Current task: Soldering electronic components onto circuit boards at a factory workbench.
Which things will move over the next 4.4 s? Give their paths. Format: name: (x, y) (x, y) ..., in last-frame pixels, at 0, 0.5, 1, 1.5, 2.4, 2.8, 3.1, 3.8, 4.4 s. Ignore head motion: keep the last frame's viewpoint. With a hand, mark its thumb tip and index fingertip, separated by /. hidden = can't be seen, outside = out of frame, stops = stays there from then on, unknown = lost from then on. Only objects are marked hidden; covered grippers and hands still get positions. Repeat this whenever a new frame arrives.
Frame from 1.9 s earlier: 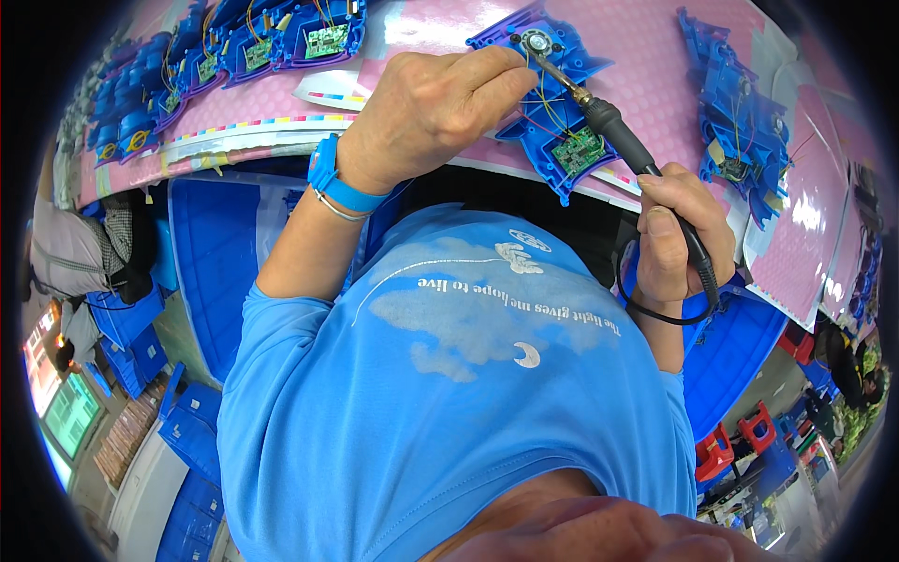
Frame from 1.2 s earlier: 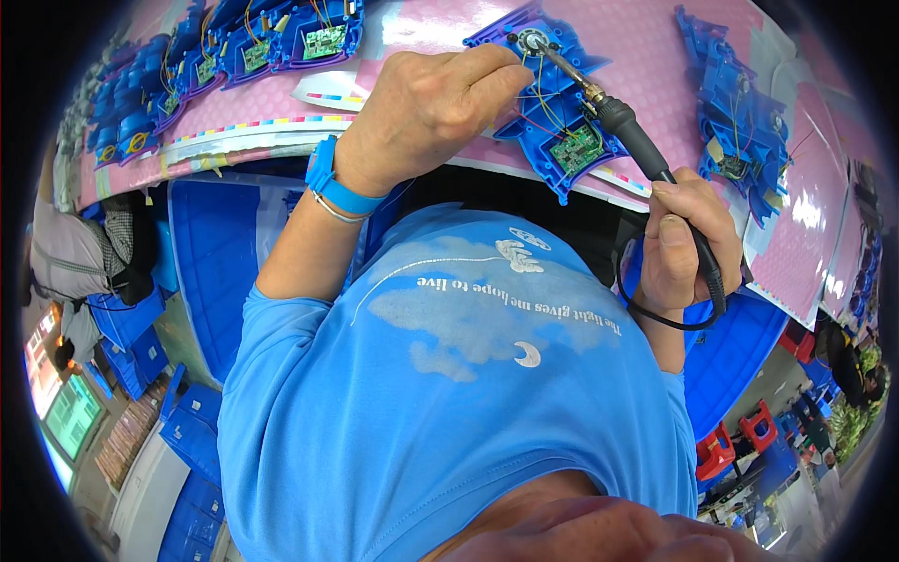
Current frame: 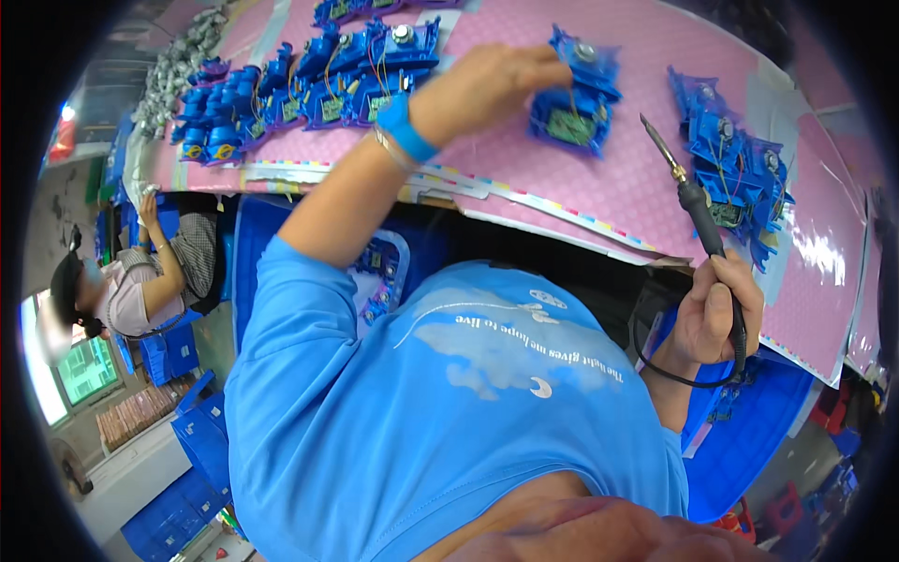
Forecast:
black soldering iron: (702, 219) (724, 226) (766, 200) (736, 195) (659, 161) (639, 158) (654, 192) (651, 206) (612, 203)
blue toy housing with circuit board: (577, 93) outside outside outside hidden hidden hidden hidden hidden
blue toy housing with circuit board: (716, 166) (716, 166) (724, 170) (614, 163) (582, 148) (575, 154) (567, 163) stops
thin solder wire: (475, 226) (578, 195) (676, 173) (572, 187) (549, 191) (539, 203) (521, 113) (512, 161) (522, 123)
left hand: (532, 85)/(564, 81) outside (665, 173)/(693, 158) (567, 173)/(572, 160) (540, 184)/(558, 140) (525, 189)/(540, 130) (502, 130)/(511, 108) (513, 172)/(518, 162) (517, 132)/(521, 113)
right hand: (714, 294)/(718, 257) (728, 288)/(736, 260) (733, 225)/(746, 209) (686, 225)/(710, 209) (583, 214)/(632, 174) (572, 225)/(612, 183) (627, 250)/(643, 230) (653, 278)/(664, 248) (620, 266)/(623, 241)

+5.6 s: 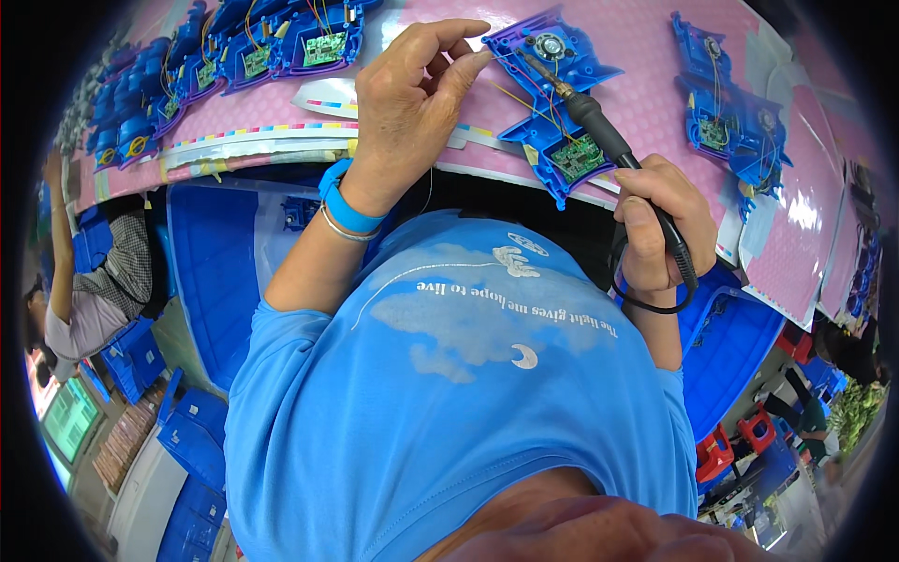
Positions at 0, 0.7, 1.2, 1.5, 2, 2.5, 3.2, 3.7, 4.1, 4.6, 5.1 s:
black soldering iron: (607, 136) (606, 136) (610, 136) (616, 139) (610, 132) (612, 133) (632, 144) (631, 146) (630, 142) (641, 144) (656, 149)
thin solder wire: (499, 56) (502, 52) (486, 75) (510, 91) (504, 86) (506, 84) hidden hidden hidden hidden (498, 112)
left hand: (487, 58)/(487, 33) (490, 52)/(492, 18) (497, 75)/(491, 69) (500, 90)/(510, 71) (504, 85)/(508, 66) (502, 83)/(506, 69) (498, 100)/(524, 83) (521, 95)/(538, 76) (527, 98)/(541, 75) (518, 94)/(534, 72) (497, 131)/(517, 101)
right hand: (625, 205)/(628, 173) (623, 206)/(627, 175) (627, 211)/(632, 183) (631, 212)/(637, 182) (628, 198)/(631, 171) (631, 204)/(632, 176) (652, 226)/(651, 180) (647, 218)/(651, 190) (647, 216)/(650, 181) (660, 230)/(659, 185) (670, 226)/(675, 195)

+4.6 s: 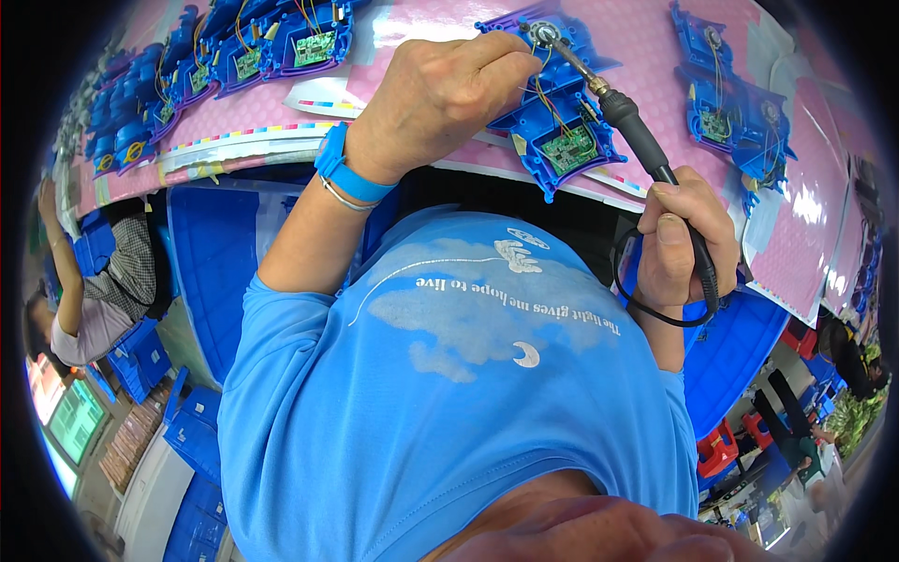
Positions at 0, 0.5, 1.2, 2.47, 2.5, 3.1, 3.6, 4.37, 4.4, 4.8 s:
black soldering iron: (641, 139) (656, 143) (709, 165) (771, 187) (769, 199) (620, 100) (645, 108) (658, 125) (652, 122) (662, 155)
blue toy housing with circuit board: (551, 98) (551, 98) outside hidden hidden hidden hidden hidden hidden hidden
blue toy housing with circuit board: (708, 83) (708, 83) (708, 83) (702, 80) (698, 79) (560, 108) (589, 106) (555, 116) stops
thin solder wire: hidden (492, 107) hidden hidden hidden (418, 174) (452, 182) (460, 201) (459, 202) (512, 70)
left hand: (514, 88)/(529, 66) (492, 127)/(511, 96) outside (656, 79)/(679, 83) (654, 73)/(673, 77) (455, 80)/(452, 65) (524, 61)/(539, 41) (514, 115)/(525, 87) (514, 115)/(527, 86) (493, 82)/(502, 31)
right hand: (660, 228)/(659, 181) (671, 223)/(677, 191) (715, 224)/(719, 200) (760, 235)/(764, 213) (758, 236)/(761, 214) (577, 143)/(605, 119) (601, 144)/(624, 127) (610, 156)/(631, 146) (606, 157)/(627, 149) (652, 230)/(660, 207)

